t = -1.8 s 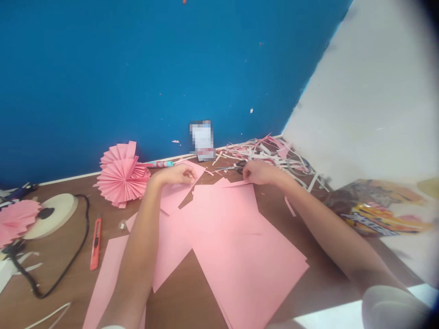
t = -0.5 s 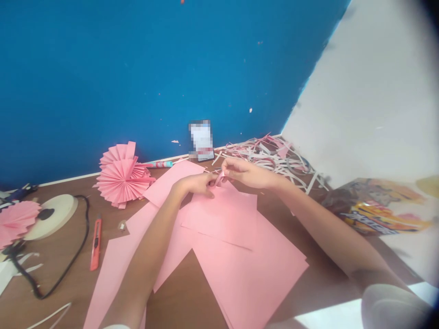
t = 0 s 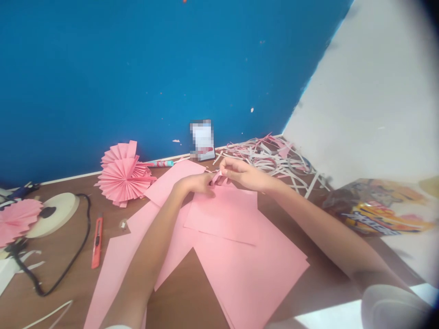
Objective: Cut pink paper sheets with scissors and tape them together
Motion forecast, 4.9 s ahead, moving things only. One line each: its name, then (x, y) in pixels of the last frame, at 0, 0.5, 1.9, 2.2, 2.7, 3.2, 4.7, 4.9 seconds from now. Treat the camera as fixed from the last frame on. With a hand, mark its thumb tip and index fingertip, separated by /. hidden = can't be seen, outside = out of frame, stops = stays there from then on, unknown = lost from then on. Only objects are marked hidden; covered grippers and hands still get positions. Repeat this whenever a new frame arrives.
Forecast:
pink paper half sheet: (222, 213) (227, 207) (230, 208) (231, 212) stops
narrow pink paper strip: (217, 176) (218, 169) (222, 168) (222, 170) (228, 155) (226, 167) (240, 170) (233, 173)
left hand: (214, 196)/(216, 186) (215, 194)/(219, 185) (215, 187)/(220, 178) (215, 189)/(224, 179) (213, 193)/(221, 182) (216, 181)/(219, 179) (224, 218)/(220, 214) (220, 185)/(220, 185)
right hand: (221, 171)/(224, 174) (222, 163)/(227, 167) (238, 151)/(237, 152) (237, 152)/(234, 153) (239, 149)/(240, 152) (238, 153)/(239, 157) (259, 137)/(259, 144) (248, 145)/(250, 149)

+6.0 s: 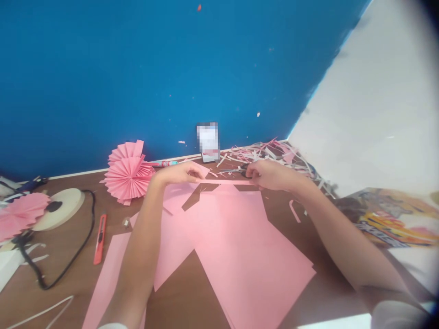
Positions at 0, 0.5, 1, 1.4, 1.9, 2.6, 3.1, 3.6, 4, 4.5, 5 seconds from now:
narrow pink paper strip: (226, 182) (230, 191) (229, 189) (229, 192) stops
left hand: (204, 183)/(203, 185) (202, 191)/(207, 187) (199, 191)/(203, 189) (199, 194)/(199, 192) (203, 195)/(201, 189) (202, 192)/(202, 189) (204, 193)/(203, 189) stops
right hand: (258, 184)/(249, 181) (267, 192)/(250, 183) (266, 190)/(252, 182) (266, 192)/(253, 186) (267, 192)/(255, 188) (263, 191)/(255, 188) (264, 192)/(257, 189) (266, 193)/(256, 190) (265, 194)/(256, 191) (268, 193)/(257, 192) (270, 193)/(258, 192)

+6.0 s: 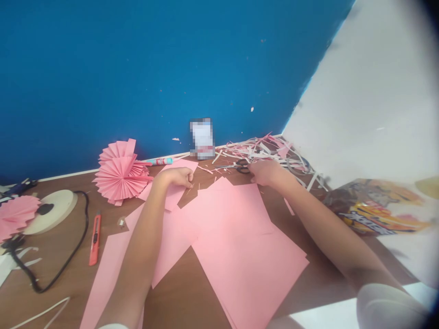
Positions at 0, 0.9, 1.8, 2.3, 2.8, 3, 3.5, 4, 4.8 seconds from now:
pink paper half sheet: (231, 209) (232, 208) (214, 207) (212, 200) (229, 207) (228, 206) (227, 206) (230, 212) (245, 227)
left hand: (192, 188)/(189, 182) (196, 172)/(192, 172) (200, 190)/(199, 192) (196, 181)/(197, 184) (212, 178)/(209, 182) (207, 177)/(204, 181) (205, 174)/(203, 179) (198, 172)/(203, 174) (187, 190)/(180, 182)
right hand: (255, 180)/(253, 174) (226, 193)/(223, 192) (234, 186)/(232, 185) (239, 169)/(234, 173) (221, 179)/(223, 183) (222, 180)/(225, 184) (227, 180)/(228, 184) (231, 185)/(230, 191) (248, 200)/(250, 205)

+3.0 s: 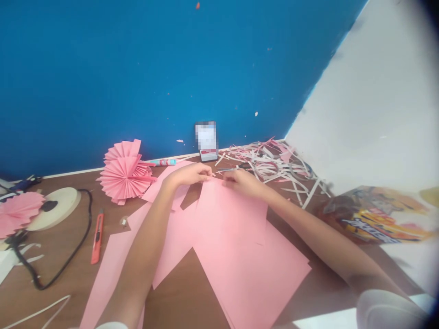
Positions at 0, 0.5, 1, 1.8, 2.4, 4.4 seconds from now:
pink paper half sheet: (232, 208) (231, 208) (234, 215) (248, 230) (230, 218) (218, 215)
left hand: (211, 179)/(208, 183) (208, 176)/(207, 181) (202, 174)/(207, 176) (190, 191)/(183, 183) (187, 194)/(180, 186) (193, 170)/(194, 169)
right hand: (225, 183)/(228, 186) (231, 182)/(231, 187) (234, 188)/(233, 194) (250, 203)/(253, 209) (237, 193)/(238, 193) (226, 195)/(225, 193)

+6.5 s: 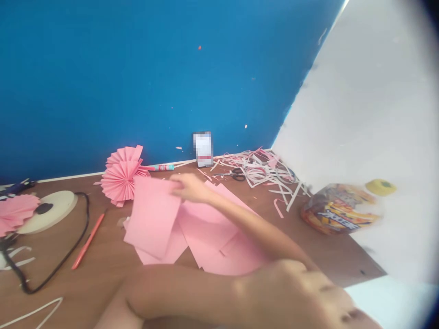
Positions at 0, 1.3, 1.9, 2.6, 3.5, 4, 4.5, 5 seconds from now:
pink paper half sheet: (208, 219) (196, 220) (198, 233) (188, 233) (214, 174) (209, 158) (191, 153) (202, 152)
pink paper half sheet: (154, 216) (238, 192) (241, 184) (220, 212) (198, 174) (195, 170) (203, 165) (199, 161)
left hand: (314, 312)/(316, 312) (189, 195)/(189, 187) (191, 205)/(194, 194) (188, 200)/(188, 194) (179, 157)/(180, 147) (178, 154)/(176, 149) (178, 155)/(176, 147) (183, 164)/(183, 153)
right hand: (172, 194)/(169, 190) (244, 167)/(244, 166) (238, 152)/(241, 157) (213, 178)/(218, 182) (218, 177)/(214, 165) (217, 165)/(218, 159) (216, 171)/(216, 166) (220, 163)/(233, 167)

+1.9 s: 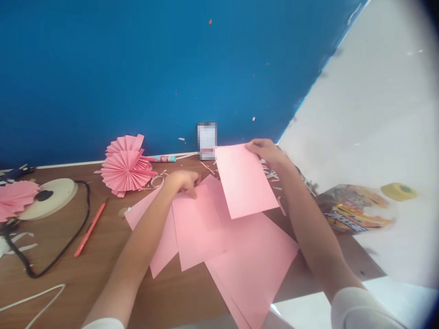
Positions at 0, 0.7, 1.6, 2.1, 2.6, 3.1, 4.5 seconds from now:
pink paper half sheet: (199, 226) (189, 225) (217, 169) (213, 152) (194, 145) (206, 144) (208, 162)
pink paper half sheet: (245, 180) (222, 207) (202, 167) (198, 163) (206, 158) (203, 153) (208, 163)
left hand: (193, 198)/(196, 187) (190, 193)/(189, 187) (182, 149)/(183, 138) (181, 145)/(178, 140) (181, 146)/(179, 138) (186, 156)/(186, 145) (191, 162)/(192, 155)
right hand: (245, 146)/(248, 151) (217, 172)/(220, 176) (222, 171)/(218, 159) (222, 159)/(223, 153) (220, 165)/(220, 160) (225, 157)/(238, 162) (225, 164)/(223, 156)

